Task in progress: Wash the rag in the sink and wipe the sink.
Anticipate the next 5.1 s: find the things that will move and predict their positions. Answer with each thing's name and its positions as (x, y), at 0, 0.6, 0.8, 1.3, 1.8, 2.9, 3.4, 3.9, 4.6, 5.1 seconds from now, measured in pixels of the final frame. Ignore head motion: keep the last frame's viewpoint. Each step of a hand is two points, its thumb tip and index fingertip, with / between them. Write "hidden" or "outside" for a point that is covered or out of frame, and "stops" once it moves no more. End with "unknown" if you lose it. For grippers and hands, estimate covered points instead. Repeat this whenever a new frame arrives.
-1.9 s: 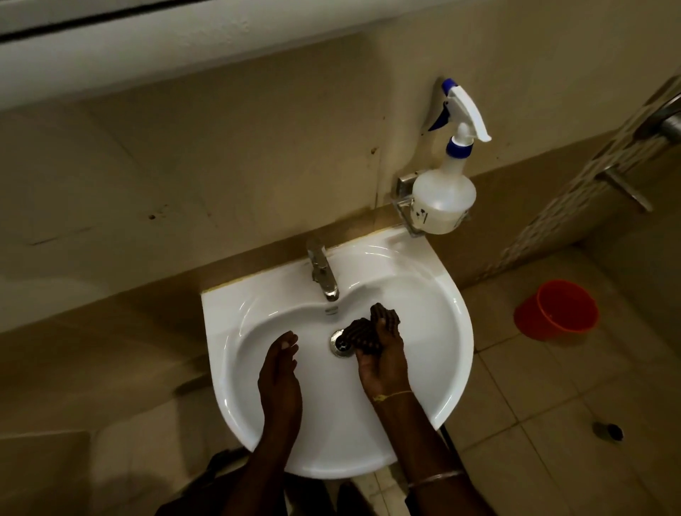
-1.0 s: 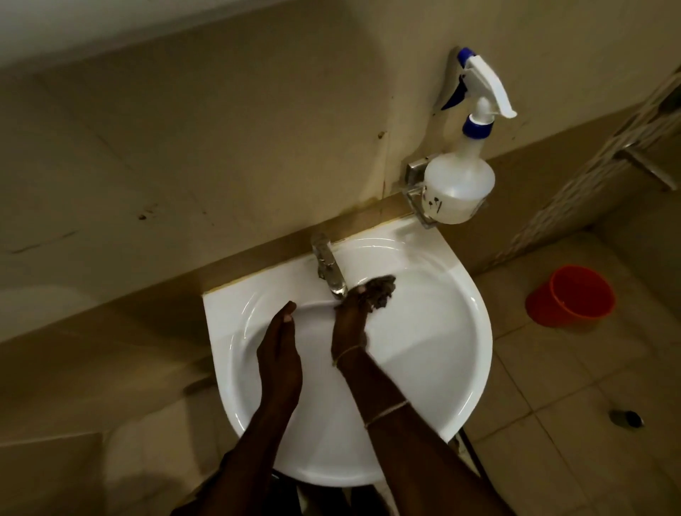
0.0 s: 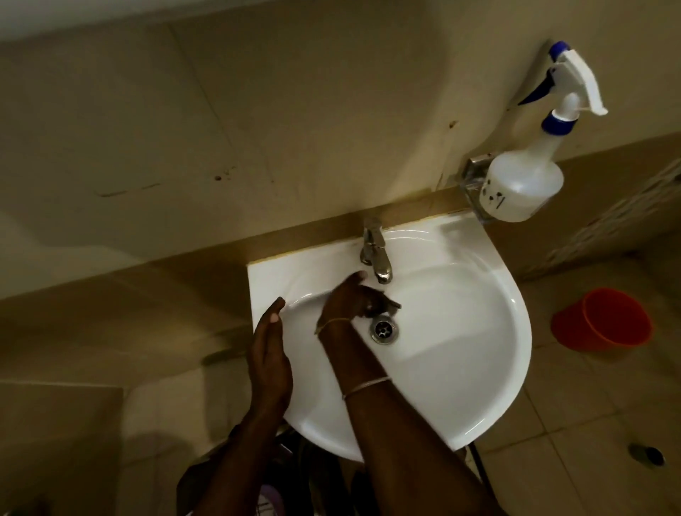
dark brown checked rag: (381, 305) (368, 295) (401, 265) (357, 274) (340, 305) (353, 402) (444, 333) (403, 309) (397, 380) (305, 327)
left hand: (273, 318)/(281, 299) (261, 321)/(272, 303) (266, 322)/(275, 304) (278, 313)/(287, 296) (276, 322)/(283, 304) (286, 343)/(296, 328) (350, 337)/(354, 324) (364, 336)/(365, 325) (313, 342)/(318, 327) (265, 350)/(270, 330)
right hand: (358, 276)/(375, 293) (339, 286)/(366, 296) (366, 273)/(411, 276) (338, 300)/(349, 284) (318, 294)/(322, 300) (351, 424)/(342, 390) (453, 353)/(439, 322) (429, 327)/(405, 306) (370, 410)/(381, 367) (300, 359)/(304, 328)

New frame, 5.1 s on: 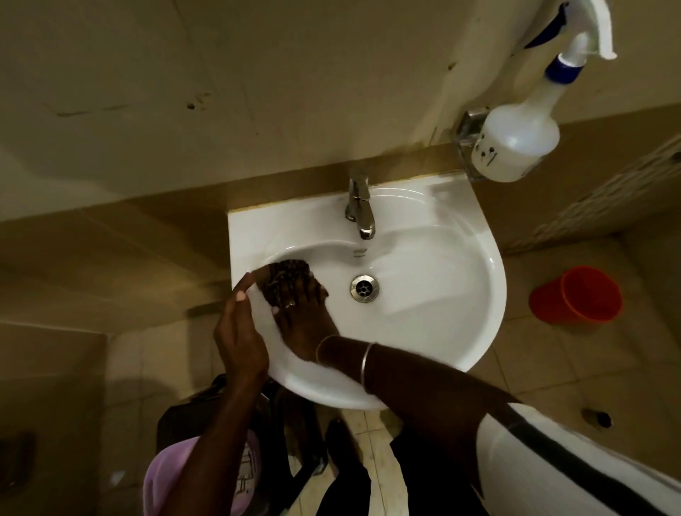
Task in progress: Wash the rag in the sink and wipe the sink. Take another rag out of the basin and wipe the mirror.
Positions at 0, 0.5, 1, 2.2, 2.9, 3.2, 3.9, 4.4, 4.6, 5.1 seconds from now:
dark brown checked rag: (285, 280) (401, 280) (347, 363) (336, 344) (345, 430) (266, 513) outside (167, 495) (176, 482) (167, 486)
cream plaid rag: (246, 469) (246, 469) (246, 469) (246, 469) (246, 469) (246, 469) (246, 469) (246, 469) (246, 469) (220, 455)
left hand: (239, 296)/(247, 278) (283, 295)/(294, 280) (278, 309)/(288, 298) (318, 317)/(322, 306) (317, 401)/(313, 368) (244, 478)/(234, 444) outside (157, 504)/(167, 480) (169, 492)/(177, 467) (170, 498)/(174, 475)
right hand: (278, 311)/(284, 281) (407, 303)/(390, 275) (331, 381)/(320, 352) (348, 352)/(336, 308) (381, 417)/(368, 352) (308, 484)/(301, 408) outside/(186, 511) (199, 492)/(195, 476) (200, 479)/(201, 473) (221, 478)/(242, 443)

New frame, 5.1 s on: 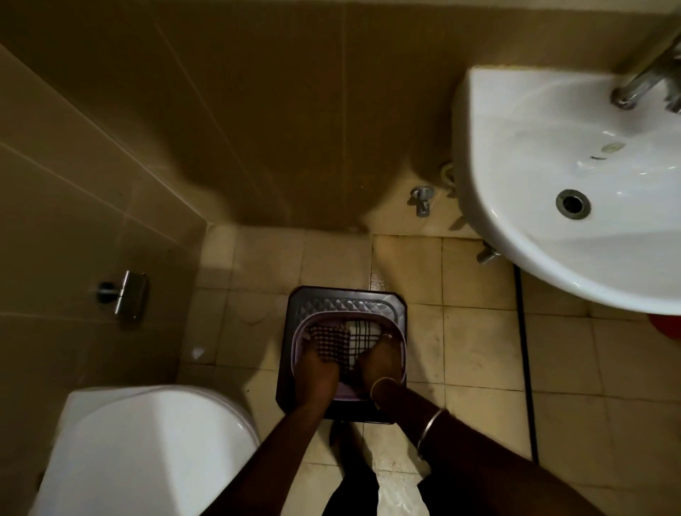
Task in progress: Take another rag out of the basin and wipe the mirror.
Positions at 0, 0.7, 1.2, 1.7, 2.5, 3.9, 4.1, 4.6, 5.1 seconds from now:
dark brown checked rag: (329, 344) (334, 354) (360, 381) (360, 381) hidden hidden hidden hidden hidden
cream plaid rag: (364, 338) (364, 335) (404, 281) (638, 183) outside outside outside outside outside
left hand: (327, 357)/(325, 340) (332, 364)/(340, 342) (393, 302)/(402, 288) unknown
right hand: (365, 359)/(383, 334) (359, 339)/(370, 328) (456, 308)/(455, 294) outside unknown

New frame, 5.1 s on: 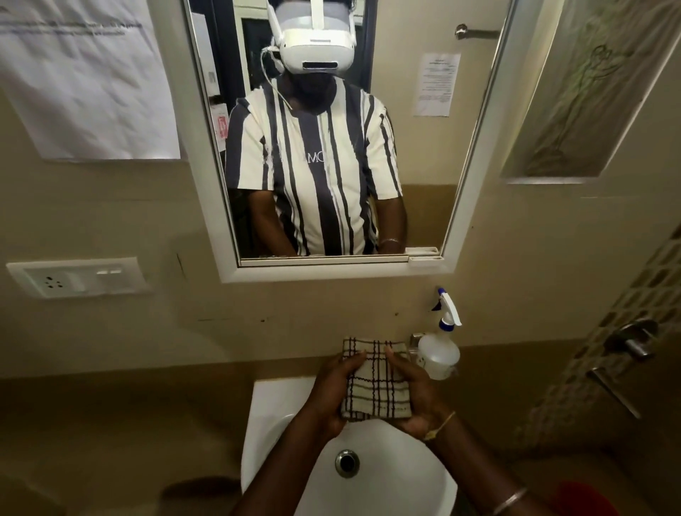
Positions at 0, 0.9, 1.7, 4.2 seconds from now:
cream plaid rag: (376, 379) (340, 237) outside outside
left hand: (365, 354)/(377, 353) (306, 204)/(304, 177) outside outside
right hand: (378, 351)/(355, 355) (329, 234)/(336, 214) outside (347, 15)/outside

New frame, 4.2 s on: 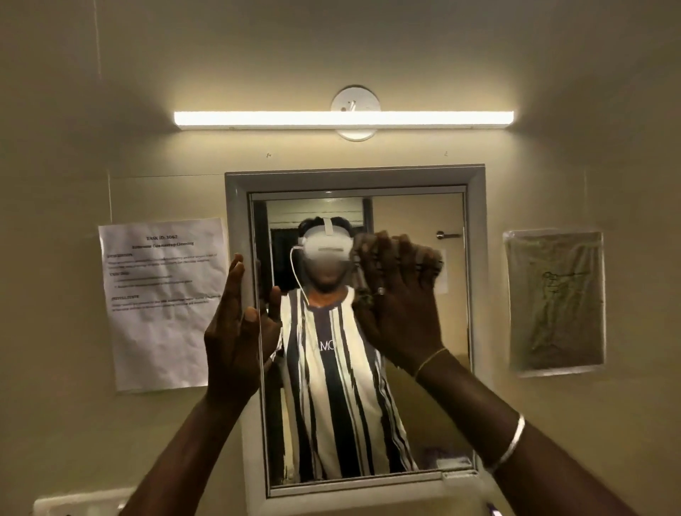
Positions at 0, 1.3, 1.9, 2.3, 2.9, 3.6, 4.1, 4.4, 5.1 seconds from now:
cream plaid rag: (394, 266) (420, 324) (319, 364) (319, 380) (409, 393) (391, 428) (413, 426) (317, 456) (408, 480)
left hand: (251, 298)/(239, 260) (256, 319)/(248, 282) (248, 339)/(245, 303) (258, 350)/(252, 315) (267, 362)/(261, 325) (268, 392)/(264, 352) (265, 402)/(262, 360) (260, 405)/(259, 364) (267, 409)/(265, 368)
right hand: (359, 291)/(373, 242) (390, 345)/(420, 301) (282, 390)/(307, 341) (295, 417)/(293, 367) (370, 411)/(422, 381) (362, 455)/(376, 407) (376, 436)/(427, 415) (284, 498)/(286, 446) (386, 513)/(384, 467)

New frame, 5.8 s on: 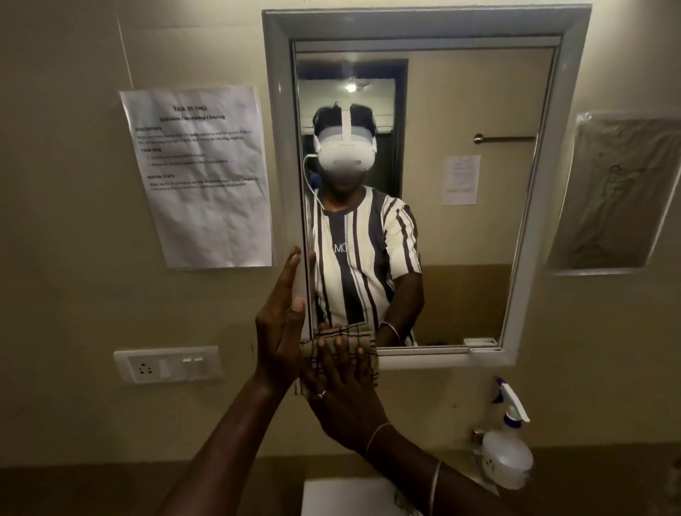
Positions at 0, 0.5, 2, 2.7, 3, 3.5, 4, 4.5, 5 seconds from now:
cream plaid rag: (338, 353) (315, 322) (332, 27) (517, 23) (568, 23) (537, 168) (508, 320) (512, 350) (439, 354)
left hand: (297, 293)/(294, 258) (262, 284)/(264, 248) (318, 204)/(307, 169) (514, 190)/(466, 155) (436, 187)/(413, 161) (433, 215)/(413, 187) (413, 260)/(406, 229) (409, 270)/(409, 239) (396, 274)/(401, 242)
right hand: (311, 393)/(307, 352) (294, 358)/(281, 315) (301, 74)/(282, 13) (469, 65)/(473, 5) (512, 59)/outside (515, 196)/(531, 153) (492, 337)/(502, 304) (515, 354)/(543, 339) (413, 364)/(441, 344)

